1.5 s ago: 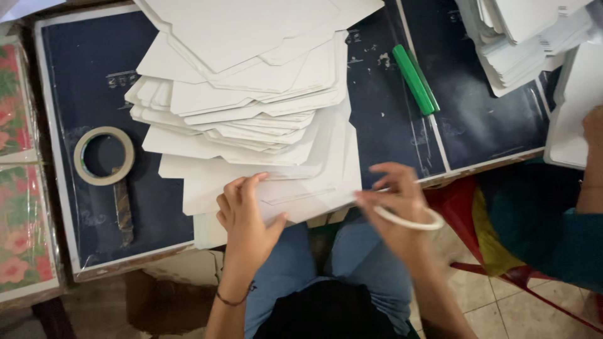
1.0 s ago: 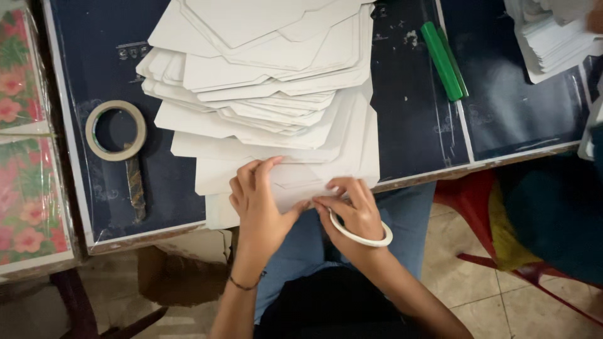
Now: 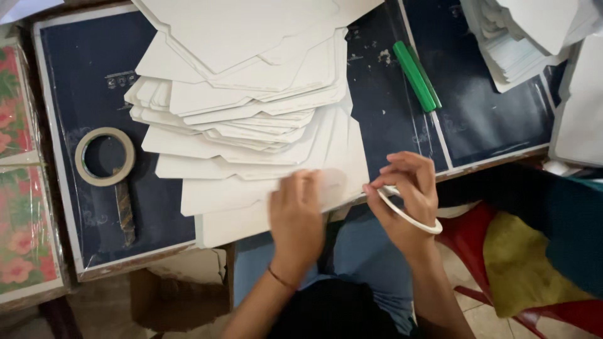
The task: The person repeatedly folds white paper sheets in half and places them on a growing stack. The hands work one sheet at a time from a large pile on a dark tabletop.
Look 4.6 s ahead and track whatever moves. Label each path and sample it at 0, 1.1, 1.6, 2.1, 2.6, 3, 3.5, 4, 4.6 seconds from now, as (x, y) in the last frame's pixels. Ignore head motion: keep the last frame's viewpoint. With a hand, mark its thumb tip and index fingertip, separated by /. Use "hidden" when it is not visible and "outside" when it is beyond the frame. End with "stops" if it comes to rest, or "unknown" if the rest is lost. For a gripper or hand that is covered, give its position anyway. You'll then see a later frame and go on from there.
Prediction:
thin white tape roll: (410, 209) (358, 233) (350, 238) (395, 209) (384, 206) (383, 206) (377, 223) (334, 234) (395, 211)
translucent plastic card: (322, 188) (302, 179) (290, 198) (314, 183) (316, 175) (323, 170) (321, 173) (277, 194) (286, 193)
white die-cut paper sheet: (271, 184) (261, 166) hidden hidden hidden hidden hidden hidden hidden
white die-cut paper sheet: hidden (271, 191) (271, 191) (271, 191) (254, 168) (252, 159) hidden hidden hidden
left hand: (315, 188)/(317, 174) (299, 199)/(288, 161) (294, 222)/(271, 177) (321, 214)/(290, 165) (297, 172)/(305, 165) (329, 196)/(314, 156) (313, 189)/(303, 151) (280, 216)/(255, 174) (285, 219)/(261, 179)
right hand: (366, 182)/(374, 187) (317, 221)/(318, 218) (308, 215)/(308, 205) (360, 198)/(366, 195) (344, 184)/(348, 184) (345, 187)/(348, 181) (334, 207)/(338, 200) (293, 215)/(293, 214) (354, 194)/(360, 193)

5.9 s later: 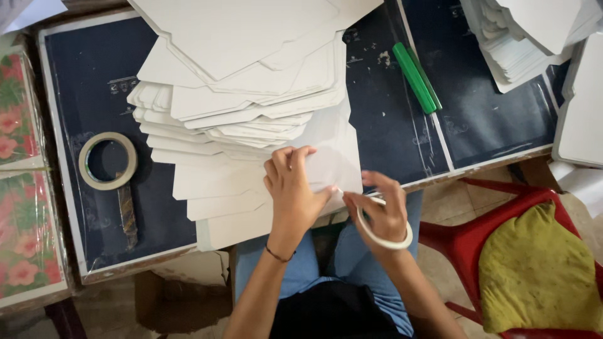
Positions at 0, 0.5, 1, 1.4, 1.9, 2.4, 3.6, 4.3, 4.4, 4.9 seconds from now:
thin white tape roll: (384, 221) (343, 235) (405, 215) (399, 214) (376, 205) (380, 217) (402, 214) (374, 206) (374, 206) (375, 216)
translucent plastic card: (325, 168) (285, 196) (288, 196) (319, 183) (314, 170) (323, 166) (298, 197) (297, 167) (312, 173) (320, 169)
white die-cut paper sheet: (269, 179) (269, 179) (269, 179) (269, 179) (251, 155) (251, 155) hidden hidden hidden hidden
white die-cut paper sheet: hidden hidden hidden hidden hidden hidden (270, 192) (259, 183) (252, 165) (252, 163)
left hand: (334, 194)/(313, 154) (286, 223)/(262, 177) (292, 226)/(262, 180) (339, 205)/(309, 162) (312, 203)/(303, 153) (329, 193)/(303, 148) (301, 224)/(277, 180) (278, 176)/(283, 169) (316, 202)/(302, 155) (324, 197)/(300, 157)
right hand: (347, 192)/(349, 196) (300, 221)/(304, 220) (359, 196)/(367, 196) (361, 191)/(366, 194) (340, 184)/(341, 184) (344, 192)/(345, 194) (359, 196)/(368, 196) (334, 186)/(340, 186) (337, 189)/(339, 187) (338, 193)/(340, 194)

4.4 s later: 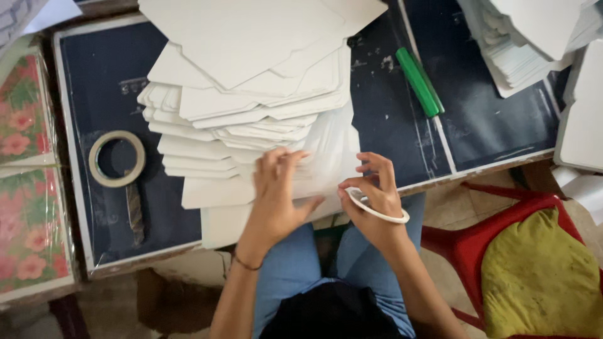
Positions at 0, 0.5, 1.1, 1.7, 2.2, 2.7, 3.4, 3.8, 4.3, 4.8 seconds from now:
thin white tape roll: (378, 205) (379, 215) (342, 229) (398, 213) (401, 212) (378, 203) (356, 228) (342, 233) (395, 212) (395, 209)
translucent plastic card: (318, 172) (325, 169) (286, 196) (293, 197) (320, 189) (324, 168) (303, 181) (289, 198) (311, 188) (321, 179)
white die-cut paper sheet: hidden hidden (271, 188) (271, 188) (270, 188) (258, 162) hidden hidden hidden hidden
left hand: (320, 201)/(307, 155) (328, 197)/(306, 157) (286, 219)/(264, 179) (295, 221)/(270, 179) (306, 184)/(312, 184) (320, 192)/(310, 156) (300, 208)/(283, 162) (293, 223)/(268, 181) (323, 216)/(298, 174) (307, 171)/(309, 175)
right hand: (341, 188)/(343, 186) (342, 192)/(344, 193) (300, 220)/(303, 217) (357, 196)/(365, 196) (357, 186)/(365, 187) (341, 185)/(344, 180) (313, 217)/(317, 215) (304, 215)/(305, 215) (358, 198)/(365, 197) (353, 183)/(357, 185)

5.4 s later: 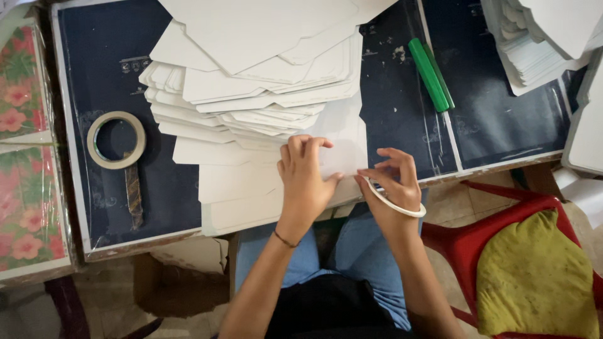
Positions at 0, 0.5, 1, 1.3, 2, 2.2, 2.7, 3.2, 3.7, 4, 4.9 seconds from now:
thin white tape roll: (394, 197) (383, 220) (344, 224) (405, 210) (409, 204) (388, 199) (390, 202) (375, 223) (333, 223) (393, 209) (378, 198)
translucent plastic card: (340, 158) (334, 161) (292, 188) (295, 187) (311, 174) (312, 157) (334, 158) (321, 157) (276, 182) (280, 181) (318, 156)
white die-cut paper sheet: (281, 182) (281, 182) (281, 182) (281, 182) (282, 177) (269, 160) (268, 147) hidden hidden hidden hidden
white die-cut paper sheet: hidden hidden hidden hidden hidden hidden hidden (276, 180) (276, 180) (276, 180) (264, 156)
left hand: (340, 180)/(328, 151) (331, 173)/(323, 145) (296, 213)/(271, 173) (296, 216)/(274, 173) (298, 170)/(300, 170) (287, 154)/(289, 153) (333, 185)/(315, 143) (320, 173)/(306, 136) (286, 206)/(254, 158) (287, 208)/(256, 157) (290, 157)/(303, 150)
right hand: (359, 172)/(362, 172) (342, 199)/(346, 194) (306, 210)/(305, 205) (366, 189)/(371, 188) (365, 176)/(372, 179) (348, 174)/(356, 176) (353, 181)/(354, 177) (336, 197)/(337, 196) (295, 201)/(296, 197) (351, 190)/(357, 190) (341, 174)/(344, 175)

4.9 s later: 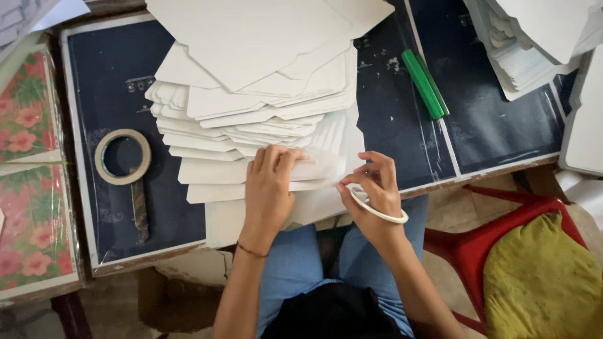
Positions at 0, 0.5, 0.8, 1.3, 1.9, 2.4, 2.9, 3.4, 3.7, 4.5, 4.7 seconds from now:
thin white tape roll: (377, 204) (380, 210) (385, 224) (348, 234) (400, 217) (391, 214) (387, 210) (381, 226) (380, 229) (384, 223) (383, 237)
translucent plastic card: (318, 166) (330, 164) (329, 167) (293, 201) (327, 184) (317, 181) (329, 171) (323, 170) (328, 173) (333, 172) (333, 172)
white die-cut paper sheet: hidden hidden hidden (277, 190) (277, 190) (268, 172) (266, 161) hidden hidden hidden hidden
left hand: (290, 168)/(303, 160) (332, 190)/(309, 152) (328, 191)/(310, 152) (301, 225)/(273, 183) (338, 216)/(306, 165) (295, 180)/(297, 177) (331, 197)/(310, 159) (334, 194)/(310, 159) (335, 199)/(312, 161) stops
right hand: (340, 182)/(343, 183) (345, 187)/(348, 189) (347, 201)/(348, 201) (307, 222)/(310, 220) (364, 201)/(372, 202) (353, 191)/(358, 192) (353, 189)/(353, 187) (351, 198)/(351, 202) (349, 201)/(348, 204) (350, 194)/(352, 199) (351, 205)/(354, 210)

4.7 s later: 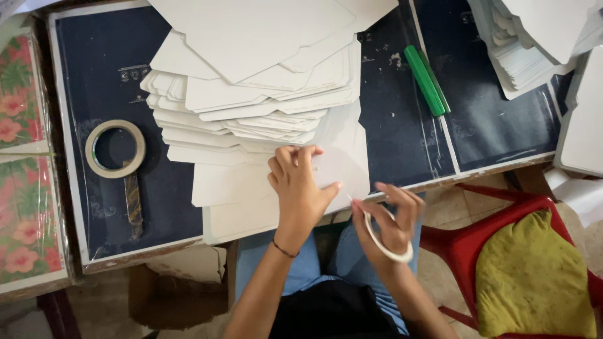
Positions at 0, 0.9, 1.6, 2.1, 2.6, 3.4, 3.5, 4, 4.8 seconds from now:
thin white tape roll: (387, 234) (388, 218) (415, 214) (392, 198) (386, 216) (339, 228) (361, 223) (392, 209) (385, 203)
translucent plastic card: (335, 167) (291, 192) (323, 191) (330, 162) (333, 161) (283, 188) (283, 187) (333, 179) (327, 163)
white die-cut paper sheet: (280, 182) (280, 182) (283, 182) (271, 159) (272, 160) hidden hidden hidden hidden
left hand: (339, 191)/(319, 157) (295, 222)/(270, 177) (305, 191)/(312, 185) (326, 184)/(317, 149) (339, 188)/(313, 152) (289, 215)/(259, 166) (288, 214)/(259, 167) (342, 207)/(314, 160) (325, 190)/(312, 152)
right hand: (355, 201)/(358, 206) (347, 198)/(349, 195) (375, 185)/(379, 190) (354, 177)/(362, 177) (352, 189)/(355, 194) (301, 210)/(310, 216) (323, 206)/(328, 208) (358, 192)/(365, 193) (347, 181)/(351, 178)

